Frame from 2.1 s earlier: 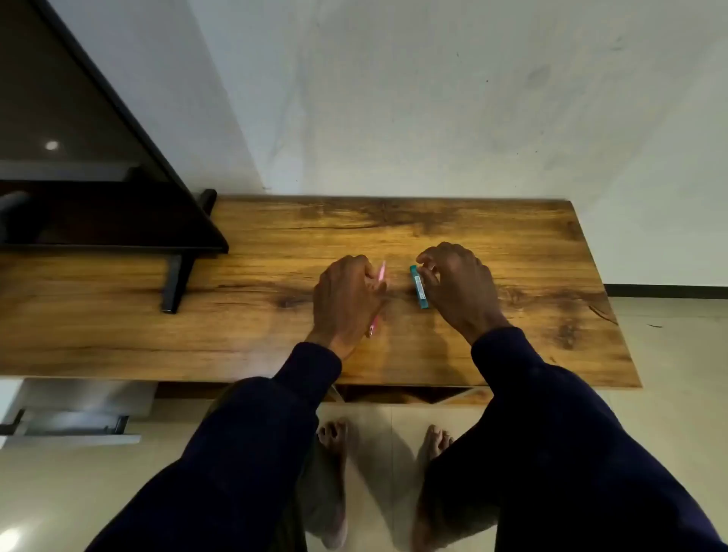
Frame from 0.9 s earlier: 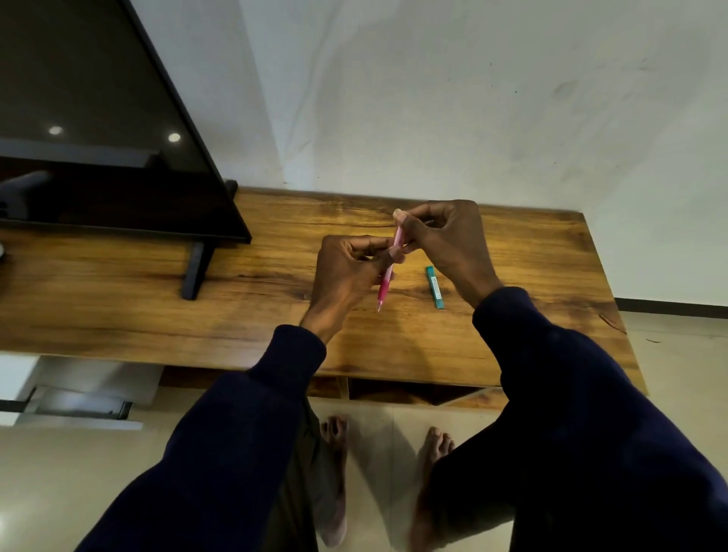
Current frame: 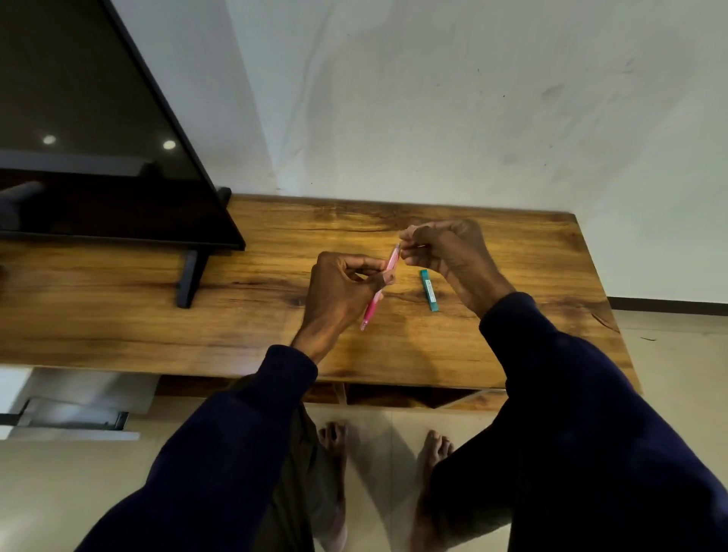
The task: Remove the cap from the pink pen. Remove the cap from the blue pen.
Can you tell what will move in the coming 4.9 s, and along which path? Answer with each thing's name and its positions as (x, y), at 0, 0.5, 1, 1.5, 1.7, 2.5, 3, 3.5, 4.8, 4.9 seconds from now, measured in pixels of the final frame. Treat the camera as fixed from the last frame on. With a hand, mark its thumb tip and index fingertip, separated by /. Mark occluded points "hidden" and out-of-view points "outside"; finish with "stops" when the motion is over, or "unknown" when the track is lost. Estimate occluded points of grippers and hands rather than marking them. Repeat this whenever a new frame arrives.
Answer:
pink mechanical pencil: (380, 287) (354, 284) (347, 298) (351, 300) (350, 299) (345, 302) (345, 305) (348, 308) hidden hidden
teal lead refill case: (429, 291) (429, 291) (429, 291) (429, 291) (429, 291) (429, 291) (429, 291) (425, 293) (399, 291) (400, 292)
small teal case cap: (424, 274) hidden hidden hidden hidden hidden hidden (424, 274) (405, 257) (404, 255)
small translucent pink pencil cap: (403, 239) (408, 251) hidden hidden hidden hidden hidden (381, 259) stops
tiny pencil eraser plug: (397, 247) (372, 247) (368, 264) (374, 264) (372, 265) (384, 266) stops
left hand: (388, 277)/(381, 261) (363, 274)/(356, 260) (361, 287)/(351, 277) (363, 288)/(356, 279) (362, 286)/(355, 276) (356, 290)/(348, 280) (357, 292)/(348, 283) (361, 295)/(352, 290) (402, 295)/(394, 283) (399, 295)/(394, 282)
right hand: (410, 232)/(402, 237) (410, 252)/(410, 251) (392, 276)/(389, 274) (379, 259)/(379, 258) (374, 260)/(375, 262) (385, 267)/(389, 268) (387, 265)/(387, 258) (421, 275)/(433, 271) (406, 261)/(409, 260) (406, 256)/(407, 254)

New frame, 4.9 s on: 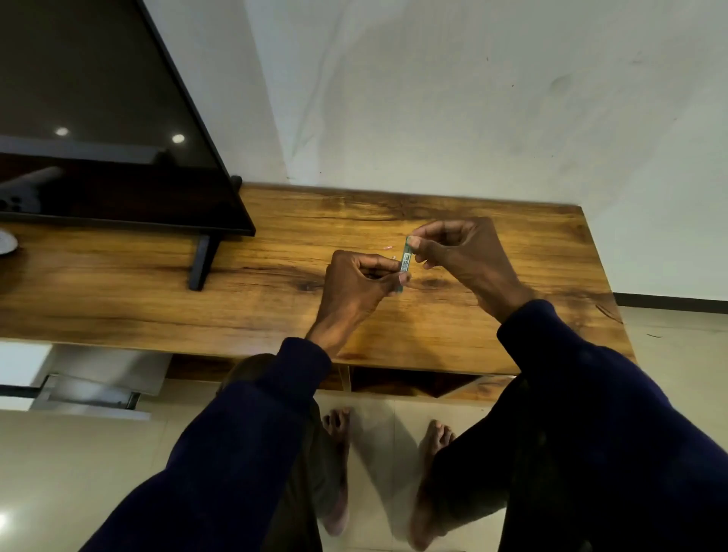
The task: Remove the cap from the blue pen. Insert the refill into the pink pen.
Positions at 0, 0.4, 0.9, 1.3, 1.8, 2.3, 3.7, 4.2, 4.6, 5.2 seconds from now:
teal lead refill case: (405, 264) (405, 262) (395, 275) (391, 273) (399, 262) (387, 247) (434, 297) (449, 290) (442, 294) (442, 294)
small teal case cap: (409, 241) (412, 240) (419, 252) hidden hidden hidden (423, 275) stops
left hand: (405, 280)/(400, 268) (405, 284)/(401, 262) (395, 294)/(388, 275) (383, 289)/(382, 273) (384, 252)/(397, 241) (371, 239)/(378, 227) (432, 303)/(427, 299) (453, 296)/(441, 294) (370, 277)/(360, 268) (374, 275)/(369, 275)
right hand: (412, 241)/(413, 240) (411, 235)/(414, 239) (421, 249)/(424, 252) (424, 272)/(425, 270) (415, 251)/(386, 260) (408, 267)/(386, 274) (444, 254)/(441, 242) (446, 255)/(442, 245) (428, 251)/(423, 247) (410, 241)/(409, 246)

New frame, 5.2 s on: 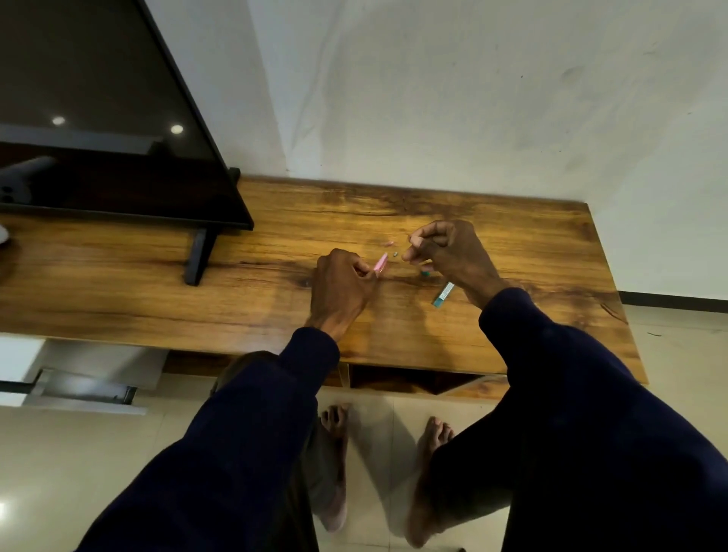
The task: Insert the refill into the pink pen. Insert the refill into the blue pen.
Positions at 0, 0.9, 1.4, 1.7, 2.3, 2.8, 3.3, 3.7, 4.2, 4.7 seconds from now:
pink mechanical pencil: (370, 279) (379, 268) (379, 267) (372, 270) (377, 284) (382, 289) (394, 268) stops
teal lead refill case: (444, 293) (444, 293) (444, 293) (444, 293) (444, 293) (445, 296) (432, 295) (430, 291) (411, 272) (405, 261)
small teal case cap: (424, 274) (424, 274) (424, 274) (424, 274) (424, 274) (424, 274) (424, 274) (425, 266) (426, 256) (419, 244)
thin pencil lead: (404, 246) (398, 225) (396, 228) hidden hidden hidden hidden hidden hidden hidden
left hand: (375, 271)/(370, 271) (381, 263)/(376, 246) (383, 260)/(378, 243) (375, 262)/(374, 248) (376, 270)/(370, 261) (374, 275)/(368, 266) (426, 297)/(418, 297) (431, 296)/(425, 292) (406, 280)/(400, 275) (398, 270)/(393, 253)
right hand: (413, 237)/(412, 243) (414, 212)/(410, 213) (402, 223)/(400, 223) (409, 234)/(407, 229) (422, 265)/(419, 257) (445, 287)/(445, 271) (426, 278)/(428, 262) (424, 275)/(426, 272) (428, 256)/(429, 255) (424, 242)/(424, 241)

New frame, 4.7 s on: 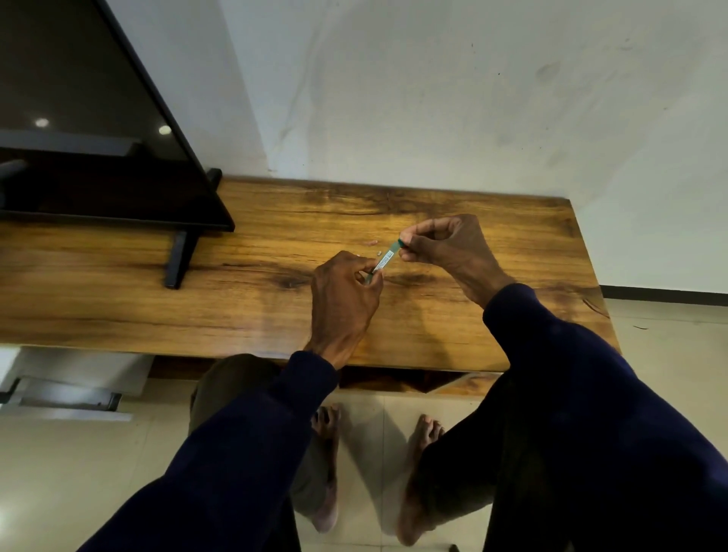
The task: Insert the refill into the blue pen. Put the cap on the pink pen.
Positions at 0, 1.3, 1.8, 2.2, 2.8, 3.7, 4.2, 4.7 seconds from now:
pink mechanical pencil: (360, 269) (360, 269) (360, 269) (349, 280) (339, 268) stops
teal lead refill case: (384, 261) (384, 264) (400, 269) (417, 282) (411, 286) stops
small teal case cap: (400, 244) (400, 251) (406, 248) (421, 266) (419, 267) stops
tiny pencil eraser plug: (379, 253) (379, 253) (379, 253) (379, 253) (373, 246) (383, 232) stops
left hand: (380, 269)/(375, 253) (381, 272)/(374, 255) (375, 272)/(373, 264) (366, 285)/(350, 276) (353, 278)/(350, 274) (367, 274)/(364, 260) stops
right hand: (405, 241)/(406, 240) (402, 247)/(406, 245) (408, 254)/(408, 246) (422, 267)/(424, 264) (385, 253)/(380, 249) (387, 235)/(384, 233) stops

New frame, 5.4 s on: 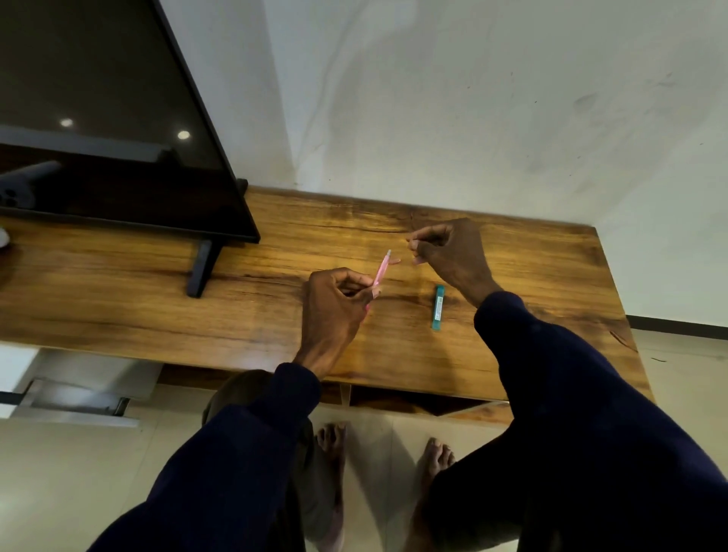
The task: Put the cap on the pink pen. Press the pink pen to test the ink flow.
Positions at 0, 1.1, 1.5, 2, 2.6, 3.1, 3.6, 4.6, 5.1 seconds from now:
pink mechanical pencil: (375, 285) (387, 284) (387, 285) (388, 287) (391, 285) (420, 263) (444, 263) (456, 248) (452, 252)
small translucent pink pencil cap: (395, 262) (411, 247) (412, 246) (411, 254) (411, 255) (450, 229) (486, 221) (494, 207) (488, 213)
tiny pencil eraser plug: (389, 252) (408, 253) hidden hidden hidden hidden hidden hidden hidden
left hand: (378, 290)/(374, 281) (390, 291)/(385, 278) (390, 291)/(387, 277) (391, 293)/(386, 279) (392, 292)/(387, 279) (396, 282)/(398, 277) (407, 296)/(413, 299) (380, 279)/(411, 299) (362, 273)/(406, 299)
right hand: (413, 244)/(410, 237) (416, 246)/(409, 240) (415, 242)/(409, 237) (411, 250)/(407, 240) (412, 252)/(410, 250) (444, 227)/(429, 234) (489, 211)/(459, 255) (487, 195)/(478, 245) (482, 200)/(476, 243)

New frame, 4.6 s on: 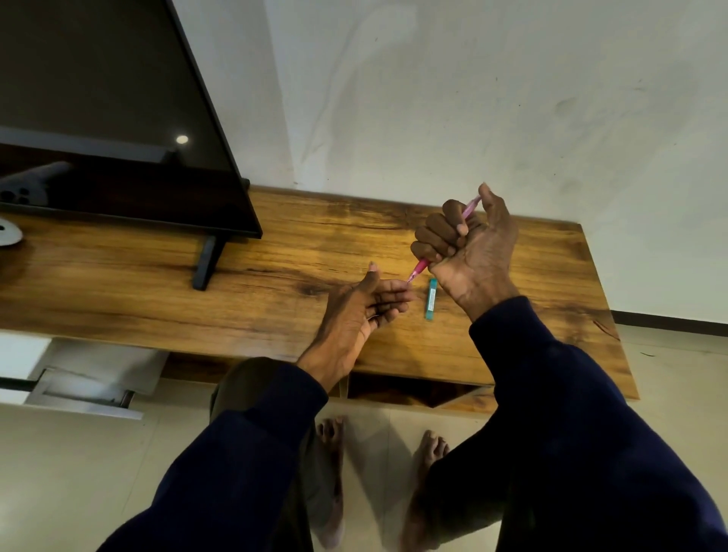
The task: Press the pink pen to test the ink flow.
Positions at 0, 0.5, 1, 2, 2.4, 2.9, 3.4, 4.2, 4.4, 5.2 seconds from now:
small translucent pink pencil cap: (478, 199) (473, 205) (471, 201) (469, 201) (467, 202) (460, 193) (458, 191) (469, 198) stops
left hand: (375, 269)/(405, 287) (359, 263)/(400, 288) (357, 263)/(399, 289) (361, 266)/(403, 291) stops
right hand: (473, 189)/(464, 234) (469, 195)/(463, 234) (466, 191)/(461, 233) (464, 192)/(460, 234) (462, 193)/(458, 235) (455, 182)/(452, 230) (453, 179)/(449, 230) (463, 188)/(459, 230) (469, 188)/(462, 230) (478, 189)/(460, 229)

